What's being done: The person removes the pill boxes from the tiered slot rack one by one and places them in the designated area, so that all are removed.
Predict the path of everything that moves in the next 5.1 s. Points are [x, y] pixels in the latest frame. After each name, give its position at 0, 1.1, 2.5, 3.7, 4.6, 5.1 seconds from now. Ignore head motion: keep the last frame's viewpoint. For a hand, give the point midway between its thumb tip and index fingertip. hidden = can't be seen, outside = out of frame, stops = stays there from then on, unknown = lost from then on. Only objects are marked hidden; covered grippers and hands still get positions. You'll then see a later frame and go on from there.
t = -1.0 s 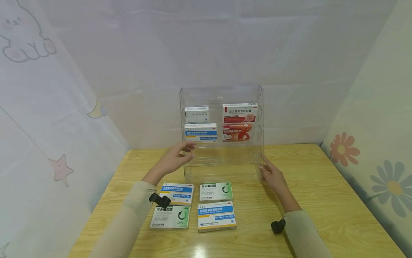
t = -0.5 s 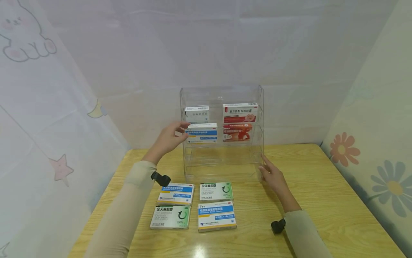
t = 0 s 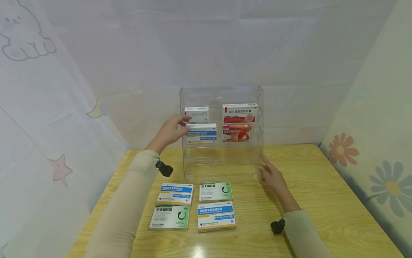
blue and white pill box with yellow stripe: [201, 133] [201, 134] [205, 124] [227, 158] [243, 180] [248, 188]
left hand: [186, 123] [190, 129] [195, 121] [217, 152] [232, 172] [238, 179]

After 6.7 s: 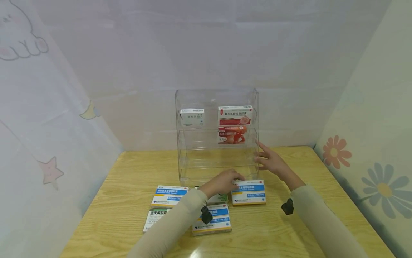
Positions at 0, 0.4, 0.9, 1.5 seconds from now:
left hand: [237, 185] [233, 177] [222, 148] [218, 134]

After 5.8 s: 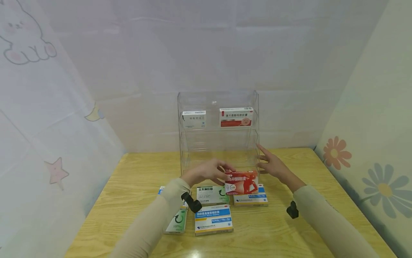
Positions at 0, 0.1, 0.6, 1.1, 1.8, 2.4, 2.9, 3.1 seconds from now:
red pill box with figure picture: [242, 183] [243, 187] [249, 206] [253, 218] stops
left hand: [227, 176] [229, 180] [235, 198] [239, 209] [240, 212] [234, 198] [220, 169] [213, 158]

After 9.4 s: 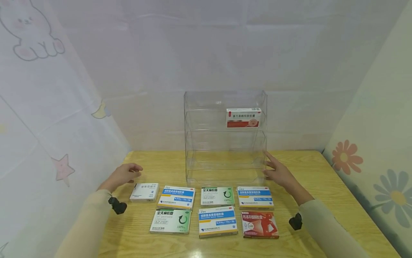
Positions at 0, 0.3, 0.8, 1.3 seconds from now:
left hand: [138, 172] [144, 159] [161, 143] [181, 132]

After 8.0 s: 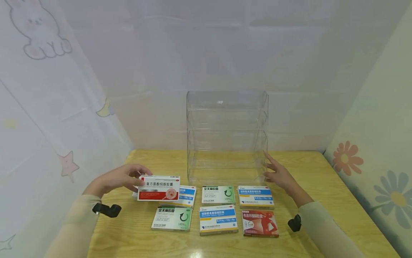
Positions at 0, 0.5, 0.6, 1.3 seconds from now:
long white pill box with red band: [159, 188] [147, 200] [145, 202] [133, 212]
left hand: [142, 180] [130, 191] [129, 192] [117, 201]

